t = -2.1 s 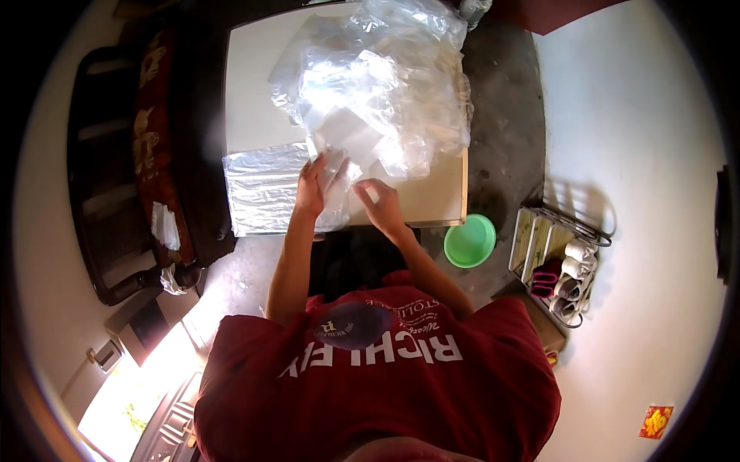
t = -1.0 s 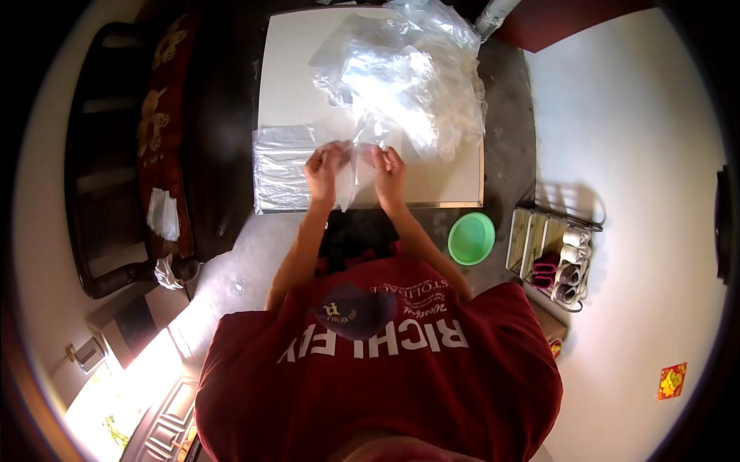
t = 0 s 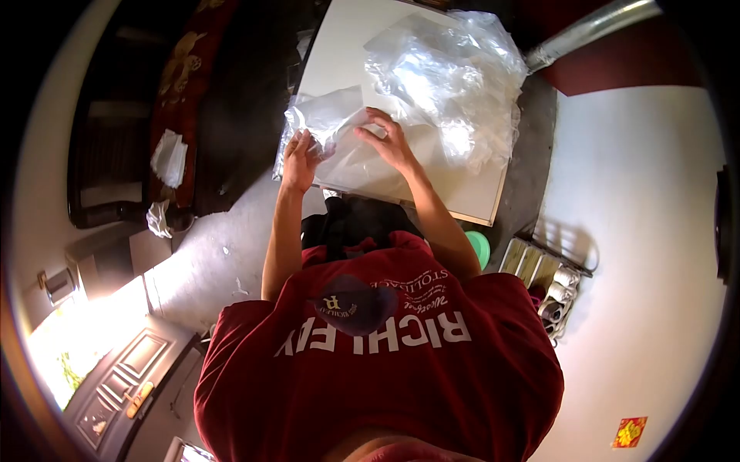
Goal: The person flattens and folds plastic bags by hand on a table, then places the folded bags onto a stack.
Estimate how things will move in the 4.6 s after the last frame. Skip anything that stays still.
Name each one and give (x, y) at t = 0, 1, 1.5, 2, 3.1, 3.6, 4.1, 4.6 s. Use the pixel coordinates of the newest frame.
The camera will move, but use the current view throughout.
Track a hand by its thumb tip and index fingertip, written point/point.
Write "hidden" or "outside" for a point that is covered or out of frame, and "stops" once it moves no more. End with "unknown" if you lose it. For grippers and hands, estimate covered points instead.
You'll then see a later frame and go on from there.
clear plastic bag: (341, 129) (351, 143) (353, 139) (340, 132) (326, 151) (319, 145) (351, 149) (343, 146)
left hand: (309, 131)/(315, 134) (323, 156)/(337, 160) (326, 152)/(339, 156) (292, 148)/(306, 144) (275, 168)/(287, 164) (269, 172)/(275, 172) (301, 165)/(304, 167) (275, 173)/(279, 173)
right hand: (358, 129)/(363, 119) (334, 169)/(334, 159) (344, 151)/(362, 142) (341, 147)/(347, 147) (328, 172)/(316, 175) (331, 177)/(334, 158) (354, 199)/(360, 187) (361, 184)/(365, 177)

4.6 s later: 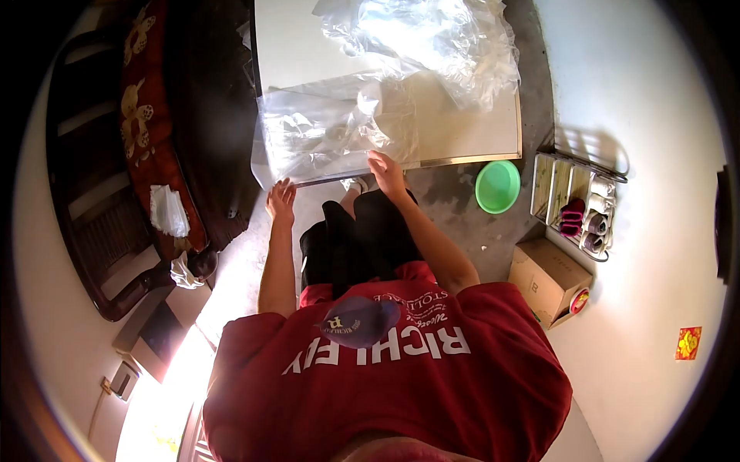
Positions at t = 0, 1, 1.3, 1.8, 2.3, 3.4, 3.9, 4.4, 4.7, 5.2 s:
left hand: (276, 184)/(280, 181) (281, 177)/(282, 175) (278, 173)/(274, 174) (359, 133)/(358, 110) (311, 114)/(303, 97) (343, 132)/(340, 109) (326, 144)/(319, 121) (304, 161)/(290, 142) (274, 170)/(265, 174) (276, 175)/(270, 181)
right hand: (370, 160)/(372, 151) (386, 172)/(394, 156) (388, 170)/(391, 164) (397, 102)/(398, 89) (408, 83)/(413, 68) (375, 129)/(369, 109) (370, 132)/(370, 111) (392, 141)/(401, 121) (415, 157)/(427, 156) (412, 159)/(421, 159)

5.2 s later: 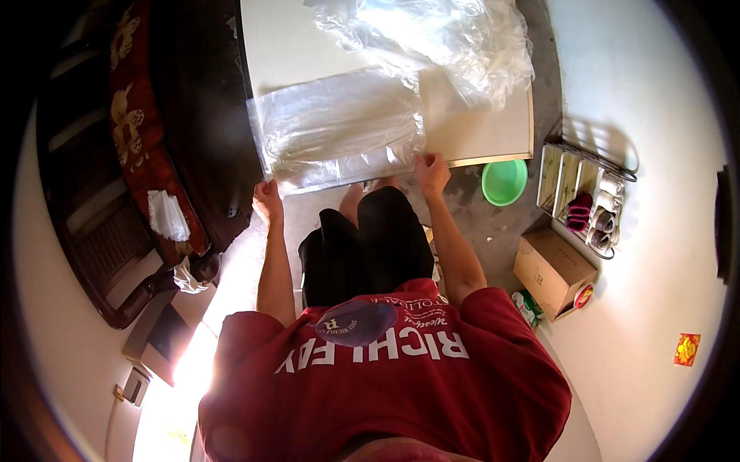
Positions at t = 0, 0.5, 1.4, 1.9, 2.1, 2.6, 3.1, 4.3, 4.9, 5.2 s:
left hand: (274, 180)/(268, 186) (267, 182)/(265, 187) (263, 181)/(265, 189) (262, 170)/(264, 174) (264, 173)/(265, 178) (270, 180)/(269, 185) (326, 137)/(312, 115) (391, 102)/(389, 95) (447, 73)/(448, 74) (461, 64)/(453, 62)
right hand: (418, 159)/(427, 159) (419, 159)/(429, 160) (425, 157)/(433, 150) (425, 148)/(431, 143) (425, 150)/(431, 144) (422, 159)/(431, 149) (378, 136)/(379, 113) (441, 117)/(446, 112) (491, 59)/(496, 60) (520, 66)/(514, 65)

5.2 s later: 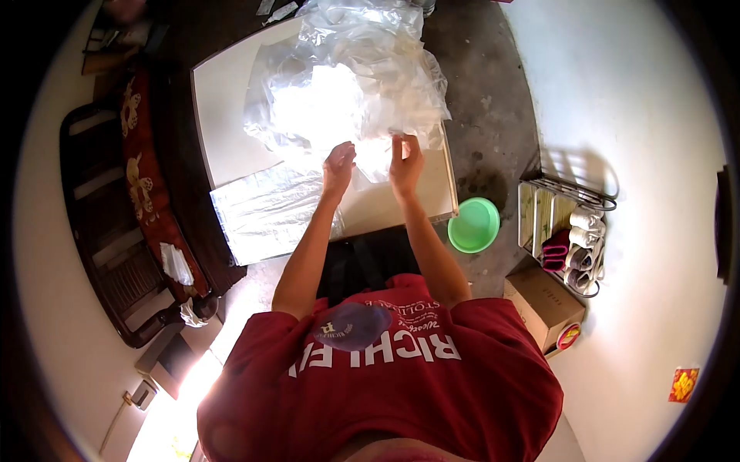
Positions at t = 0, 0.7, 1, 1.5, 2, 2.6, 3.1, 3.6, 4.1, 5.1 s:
clear plastic bag: hidden hidden (327, 132) (329, 126) (302, 137) (266, 193) (270, 211) (281, 206) (282, 209) (275, 212)
left hand: (350, 149)/(351, 144) (350, 148)/(342, 143) (344, 151)/(342, 149) (335, 132)/(336, 128) (256, 152)/(270, 136) (226, 225)/(228, 209) (247, 241)/(250, 231) (245, 241)/(248, 238) (241, 253)/(244, 253) (254, 212)/(242, 196)
right hand: (397, 138)/(396, 137) (374, 135)/(378, 125) (362, 117)/(367, 117) (342, 156)/(338, 145) (348, 164)/(345, 157) (339, 190)/(341, 182) (311, 217)/(320, 216) (323, 217)/(323, 215) (324, 225)/(327, 228) (299, 198)/(296, 183)

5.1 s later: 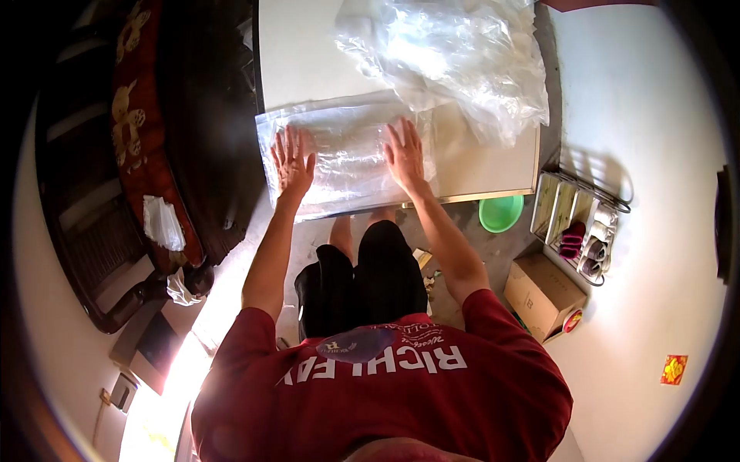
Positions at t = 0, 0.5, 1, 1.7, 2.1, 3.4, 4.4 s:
left hand: (312, 153)/(302, 129) (277, 134)/(269, 119) (270, 129)/(263, 123) (340, 164)/(334, 137) unknown
right hand: (386, 144)/(389, 125) (407, 118)/(406, 107) (402, 106)/(404, 102) (419, 171)/(428, 171) (422, 181)/(430, 186) (432, 183)/(436, 187) (371, 172)/(374, 148)

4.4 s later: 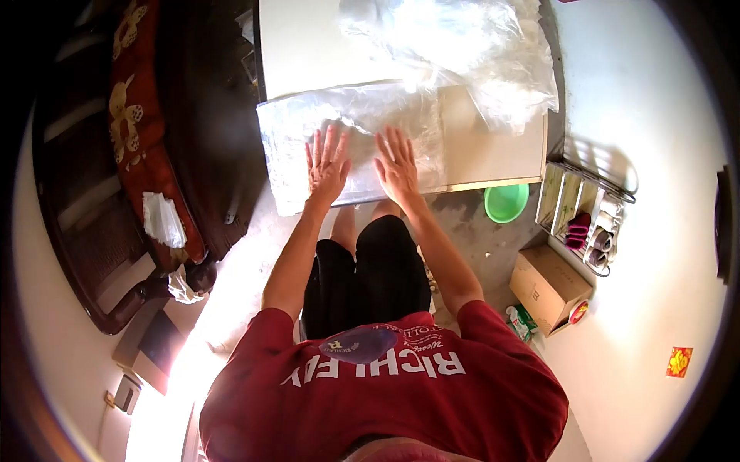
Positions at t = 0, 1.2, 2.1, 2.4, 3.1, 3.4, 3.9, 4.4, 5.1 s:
clear plastic bag: hidden hidden hidden (411, 73) (411, 67) (395, 92) (362, 131) (357, 152) (358, 172)
left hand: (350, 160)/(346, 134) (336, 164)/(327, 142) (381, 119)/(377, 111) (399, 81)/(389, 85) (391, 80)/(394, 92) (346, 121)/(349, 139) (319, 164)/(348, 165) (319, 169)/(324, 164) (308, 194)/(318, 178)
right hand: (378, 160)/(381, 134) (407, 159)/(416, 137) (417, 124)/(420, 106) (426, 108)/(426, 95) (450, 85)/(423, 91) (426, 109)/(416, 111) (397, 150)/(386, 149) (413, 171)/(382, 170) (400, 172)/(389, 177)

